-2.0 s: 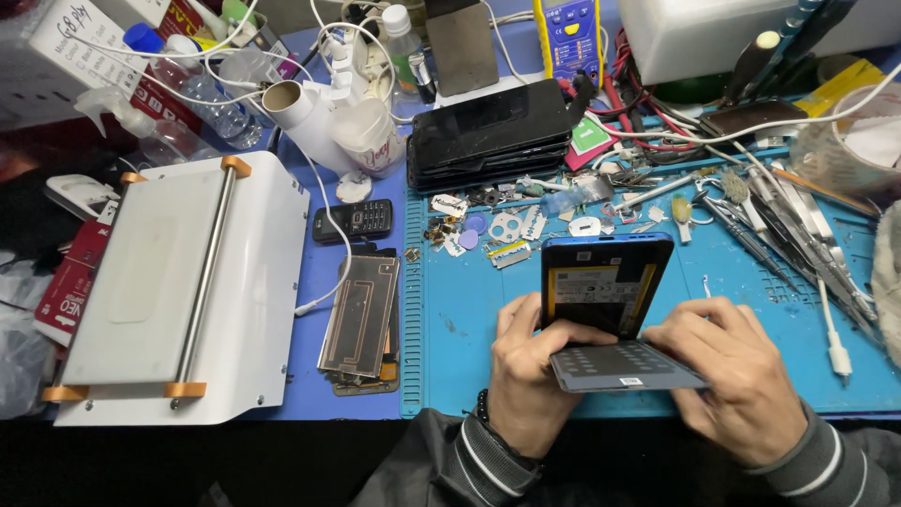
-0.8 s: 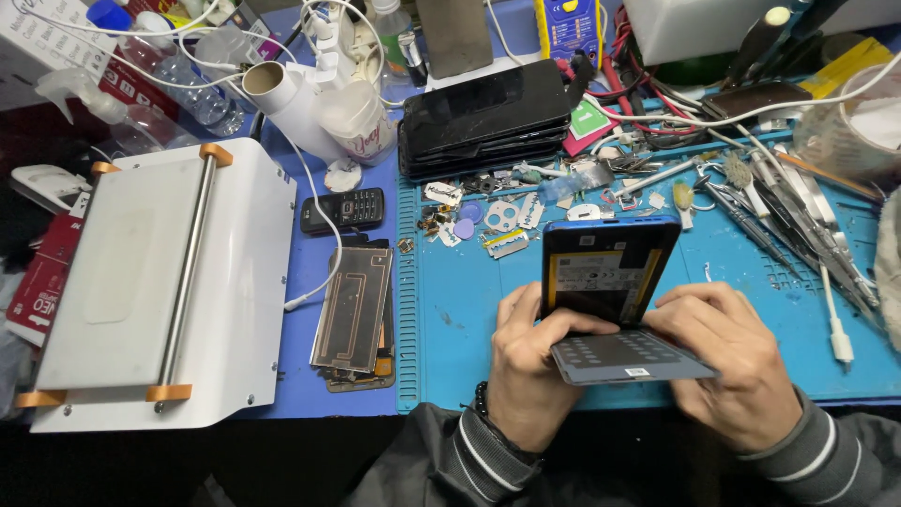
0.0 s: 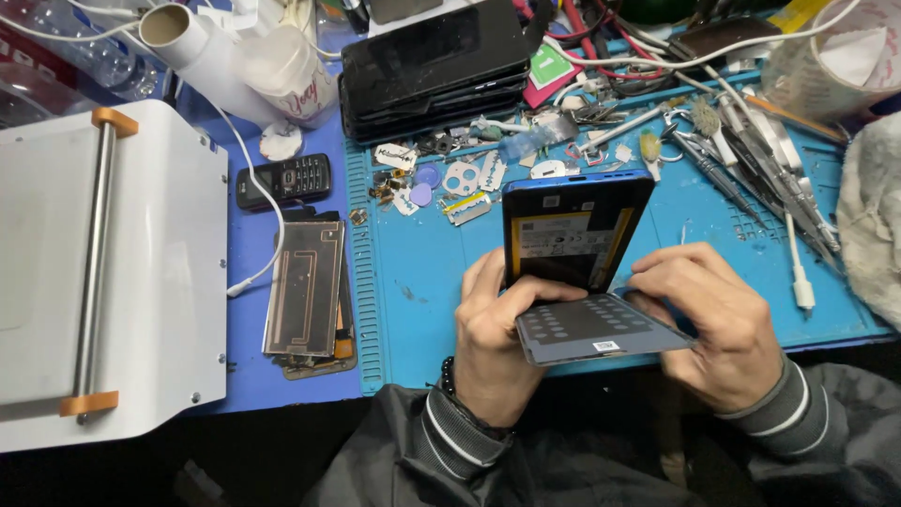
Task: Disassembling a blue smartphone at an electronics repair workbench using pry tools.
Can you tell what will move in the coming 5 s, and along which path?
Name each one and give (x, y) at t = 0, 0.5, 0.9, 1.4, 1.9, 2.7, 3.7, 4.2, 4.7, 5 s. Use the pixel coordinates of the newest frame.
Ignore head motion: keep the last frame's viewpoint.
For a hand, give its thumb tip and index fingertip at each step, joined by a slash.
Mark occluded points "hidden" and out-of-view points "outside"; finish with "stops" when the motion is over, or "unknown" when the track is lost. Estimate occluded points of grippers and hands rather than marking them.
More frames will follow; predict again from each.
blue smartphone: (577, 262) (581, 269) (585, 259) (588, 267) (586, 253) (607, 246) (485, 309) (501, 297) (529, 246) (544, 245)
thin translucent blue plastic pry tool: (629, 293) hidden hidden hidden (669, 277) hidden (583, 255) (572, 272) (575, 287) (568, 305)
left hand: (583, 326)/(576, 299) (585, 324)/(581, 299) (584, 317)/(579, 298) (595, 333)/(587, 300) (574, 310)/(576, 293) (567, 309)/(510, 230) (357, 220)/(495, 197) (374, 218)/(514, 220) (558, 247)/(450, 125) (537, 232)/(522, 142)
right hand: (660, 341)/(632, 292) (625, 334)/(615, 292) (650, 337)/(626, 297) (628, 326)/(627, 297) (682, 290)/(664, 282) (644, 240)/(599, 220) (592, 272)/(572, 271) (579, 290)/(569, 297) (576, 304)/(580, 273) (564, 313)/(553, 282)

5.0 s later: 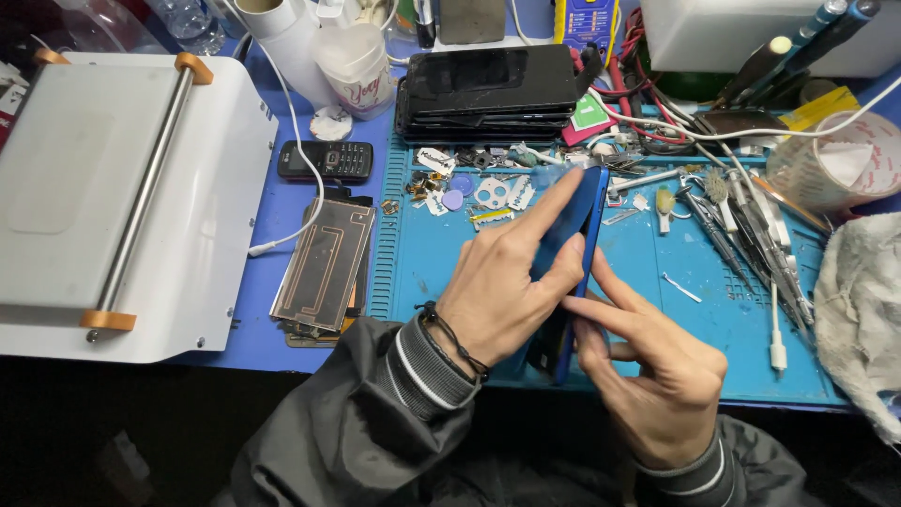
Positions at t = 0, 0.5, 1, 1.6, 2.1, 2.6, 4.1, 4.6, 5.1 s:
blue smartphone: (574, 268) (552, 322) (493, 324) (529, 334) (536, 332) (528, 336) stops
thin translucent blue plastic pry tool: (584, 327) (642, 341) (638, 348) (634, 355) (603, 385) (596, 377) (588, 376) (613, 375) (615, 390)
left hand: (574, 253)/(573, 174) (558, 310)/(612, 273) (556, 377)/(583, 332) (567, 358)/(601, 327) (580, 349)/(590, 330) (575, 358)/(586, 335) (566, 364)/(575, 339) (564, 358)/(576, 340) (564, 362)/(576, 333)
right hand: (577, 335)/(576, 303) (641, 353)/(627, 330) (595, 397)/(579, 365) (669, 374)/(652, 355) (645, 388)/(618, 381) (629, 383)/(604, 373) (608, 376)/(597, 375) (650, 373)/(633, 365) (632, 382)/(617, 372)

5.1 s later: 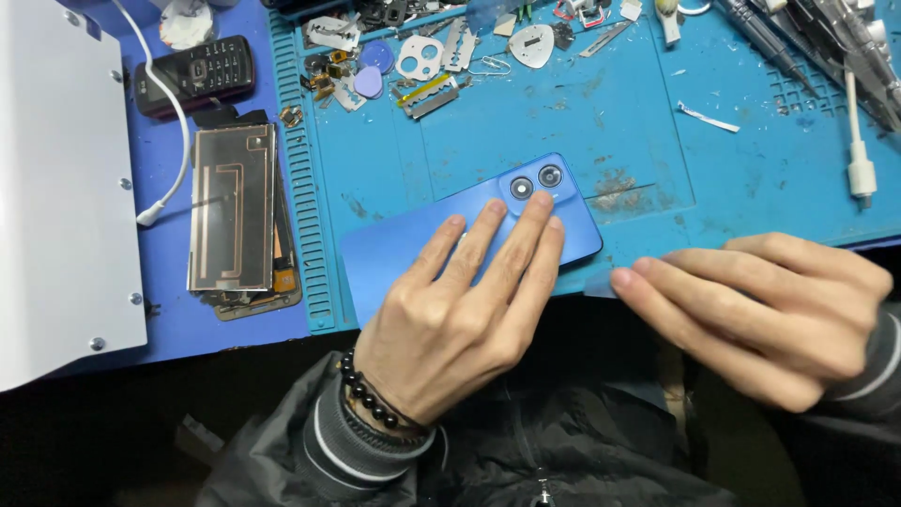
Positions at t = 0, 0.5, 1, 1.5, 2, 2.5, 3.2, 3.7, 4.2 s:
blue smartphone: (472, 242) (469, 242) (466, 249) (444, 261) (437, 237) (446, 238) (443, 237) stops
thin translucent blue plastic pry tool: (601, 284) (576, 268) (573, 281) (562, 287) (562, 271) (596, 251) (561, 271) (606, 268) (559, 267)
left hand: (531, 262)/(540, 222) (531, 265)/(541, 222) (567, 307)/(575, 220) (528, 285)/(552, 231) (524, 257)/(534, 227) (531, 256)/(544, 230) (531, 257)/(537, 228) (534, 256)/(533, 233) (525, 260)/(530, 231)
right hand: (624, 270)/(602, 262) (627, 263)/(603, 256) (629, 307)/(600, 269) (623, 302)/(588, 277) (594, 288)/(574, 274) (633, 252)/(619, 243) (593, 275)/(586, 275) (642, 272)/(630, 268) (595, 270)/(575, 263)

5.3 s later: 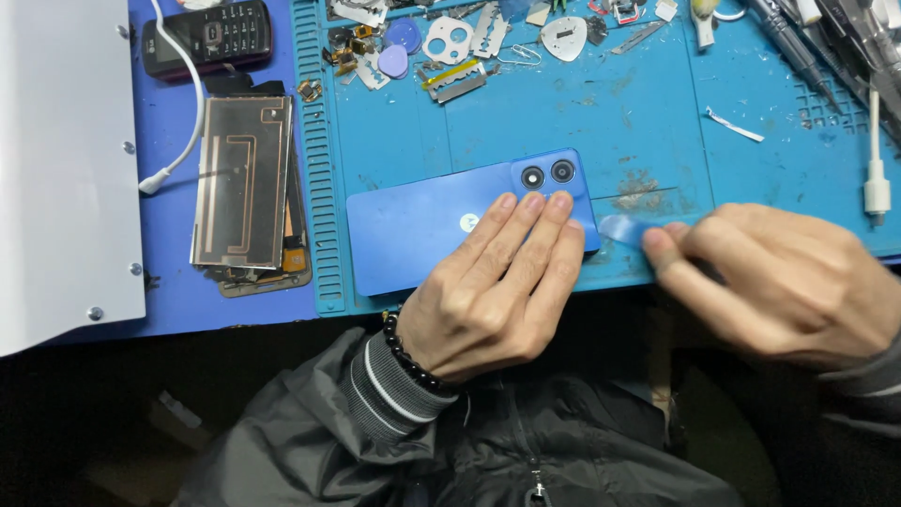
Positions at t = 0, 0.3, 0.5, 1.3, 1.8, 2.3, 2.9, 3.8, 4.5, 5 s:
blue smartphone: (472, 223) (474, 225) (473, 223) (469, 227) (467, 226) (465, 221) (472, 219) (459, 232) (498, 218) (515, 221)
thin translucent blue plastic pry tool: (625, 231) (604, 274) (594, 256) (618, 267) (601, 227) (636, 236) (600, 216) (611, 267) (623, 209) (635, 205)
left hand: (565, 243)/(568, 222) (563, 245)/(571, 217) (560, 248)/(570, 221) (558, 243)/(561, 218) (554, 246)/(559, 218) (565, 232)/(555, 213) (555, 237)/(564, 209) (562, 265)/(589, 189) (576, 229)/(562, 182) (593, 211)/(546, 222)
right hand: (668, 243)/(660, 236) (639, 284)/(632, 284) (623, 263)/(619, 260) (655, 285)/(651, 282) (633, 247)/(613, 239) (690, 268)/(672, 246) (626, 232)/(620, 234) (616, 278)/(604, 221) (634, 219)/(613, 190) (640, 226)/(615, 193)

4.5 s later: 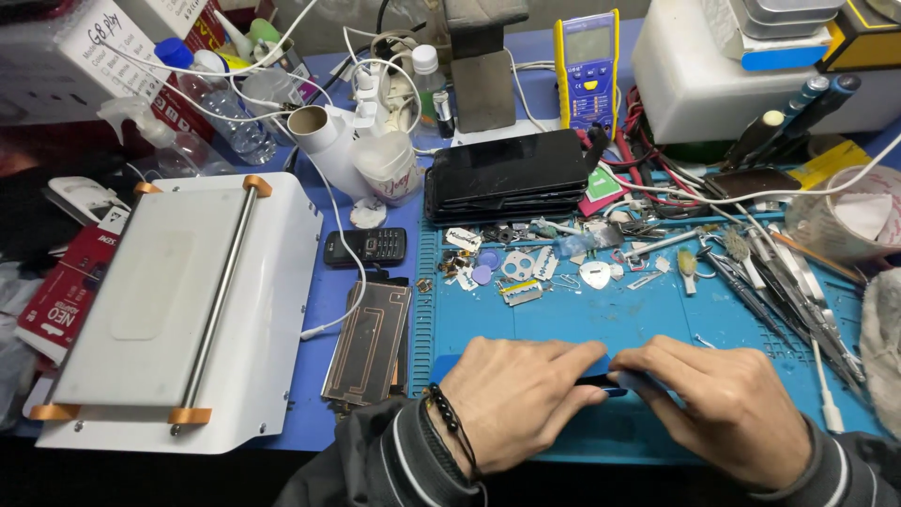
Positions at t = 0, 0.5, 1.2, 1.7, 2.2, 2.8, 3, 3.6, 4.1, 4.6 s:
blue smartphone: (542, 375) (554, 379) (566, 392) (536, 396) (536, 394) (531, 398) stops
thin translucent blue plastic pry tool: (633, 380) (642, 378) (650, 429) (686, 401) (633, 403) (627, 405) (659, 412) (635, 408) (639, 404) (626, 400)
left hand: (597, 388)/(587, 355) (608, 377)/(577, 382) (581, 373)/(561, 374) (580, 380)/(561, 383) (568, 387)/(564, 383) (564, 384)/(563, 387) (564, 388)/(564, 383) (561, 379)/(561, 379) stops
right hand: (643, 389)/(624, 365) (648, 395)/(626, 367) (624, 407)/(625, 393) (693, 410)/(664, 384) (676, 418)/(650, 395) (654, 408)/(638, 391) (698, 415)/(669, 395) (677, 413)/(649, 393) (682, 411)/(649, 388) (657, 416)/(638, 390)

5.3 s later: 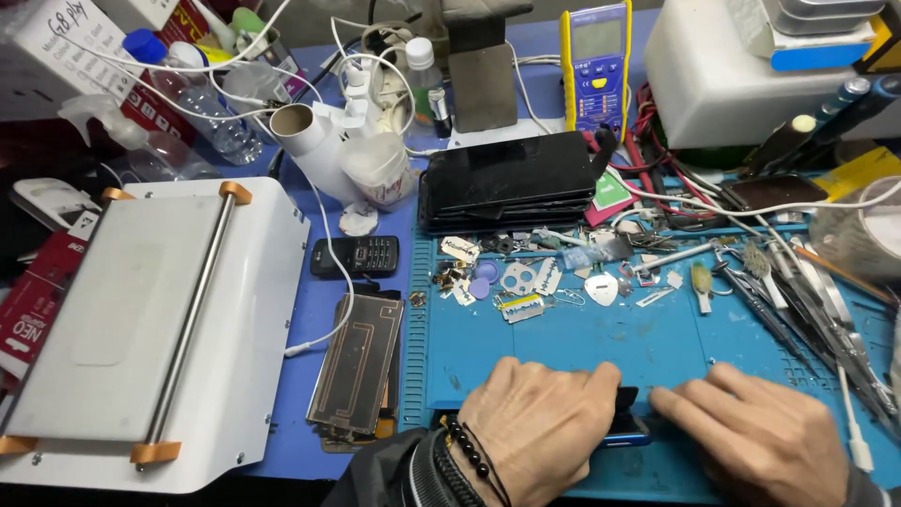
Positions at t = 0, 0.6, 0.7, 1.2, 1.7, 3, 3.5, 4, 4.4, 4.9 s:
blue smartphone: (542, 420) (545, 405) (548, 399) (534, 404) (532, 405) (531, 417) (535, 427) (543, 432) (543, 428) (551, 415)
thin translucent blue plastic pry tool: (645, 408) (667, 402) (640, 400) hidden hidden hidden (636, 498) (634, 506) (638, 506) (665, 488)
left hand: (571, 407)/(575, 408) (573, 411)/(578, 392) (580, 389)/(583, 383) (578, 381)/(583, 381) (582, 384)/(581, 385) (593, 423)/(599, 408) (590, 445)/(593, 440) (618, 491)/(591, 380) (581, 424)/(612, 385) (590, 409)/(594, 371)
right hand: (721, 424)/(684, 382) (717, 414)/(685, 381) (661, 425)/(648, 386) (651, 402)/(635, 390) (654, 397)/(635, 388) unknown

